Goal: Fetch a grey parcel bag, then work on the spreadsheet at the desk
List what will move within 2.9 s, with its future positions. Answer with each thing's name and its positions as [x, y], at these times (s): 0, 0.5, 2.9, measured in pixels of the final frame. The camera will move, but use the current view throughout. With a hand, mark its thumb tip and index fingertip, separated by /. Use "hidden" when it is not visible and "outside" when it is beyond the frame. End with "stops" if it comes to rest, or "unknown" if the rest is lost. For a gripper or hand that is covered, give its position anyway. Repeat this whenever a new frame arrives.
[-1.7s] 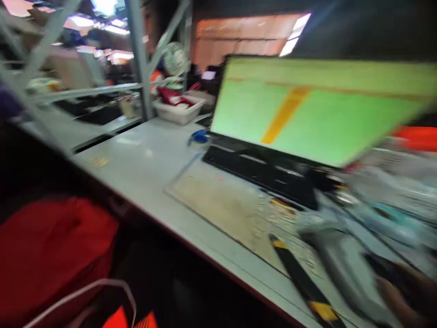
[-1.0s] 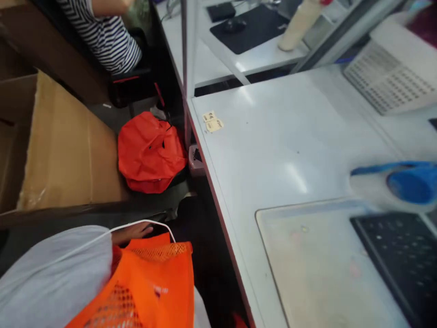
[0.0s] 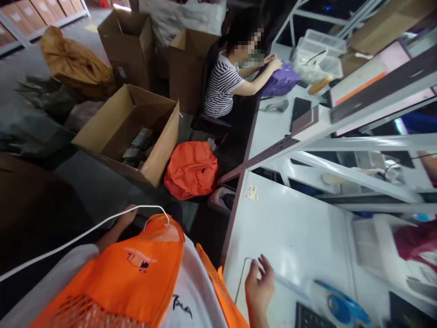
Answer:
left hand: [138, 199]/[136, 200] [144, 174]/[141, 170] [14, 138]/[23, 145]
right hand: [256, 261]/[261, 257] [221, 206]/[226, 209] [84, 121]/[91, 120]

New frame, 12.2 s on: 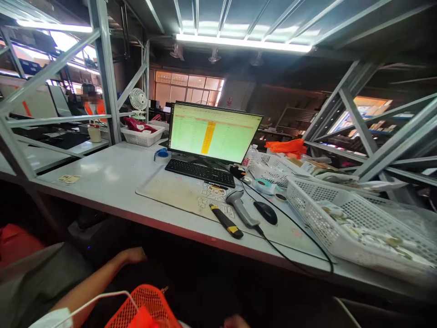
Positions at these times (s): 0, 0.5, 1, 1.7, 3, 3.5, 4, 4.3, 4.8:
left hand: [153, 259]/[145, 263] [189, 207]/[187, 226] unknown
right hand: [212, 322]/outside [265, 208]/[267, 203] [260, 207]/[261, 201] [261, 206]/[261, 202] [232, 174]/[232, 171] [195, 172]/[200, 169] [189, 174]/[193, 170] [189, 171]/[193, 169] [200, 171]/[202, 168]

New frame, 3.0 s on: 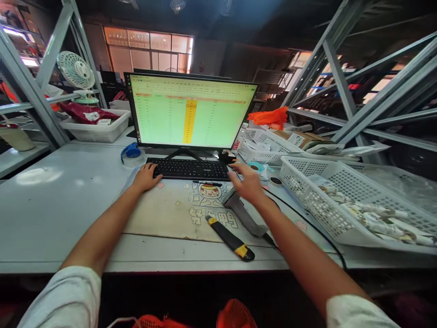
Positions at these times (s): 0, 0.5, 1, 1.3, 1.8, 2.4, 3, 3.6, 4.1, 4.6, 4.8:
right hand: [226, 175]/[225, 169] [177, 174]/[183, 167] [171, 178]/[175, 170] [170, 174]/[175, 169] [184, 173]/[186, 167] [263, 204]/[264, 195] [262, 205]/[258, 195] stops

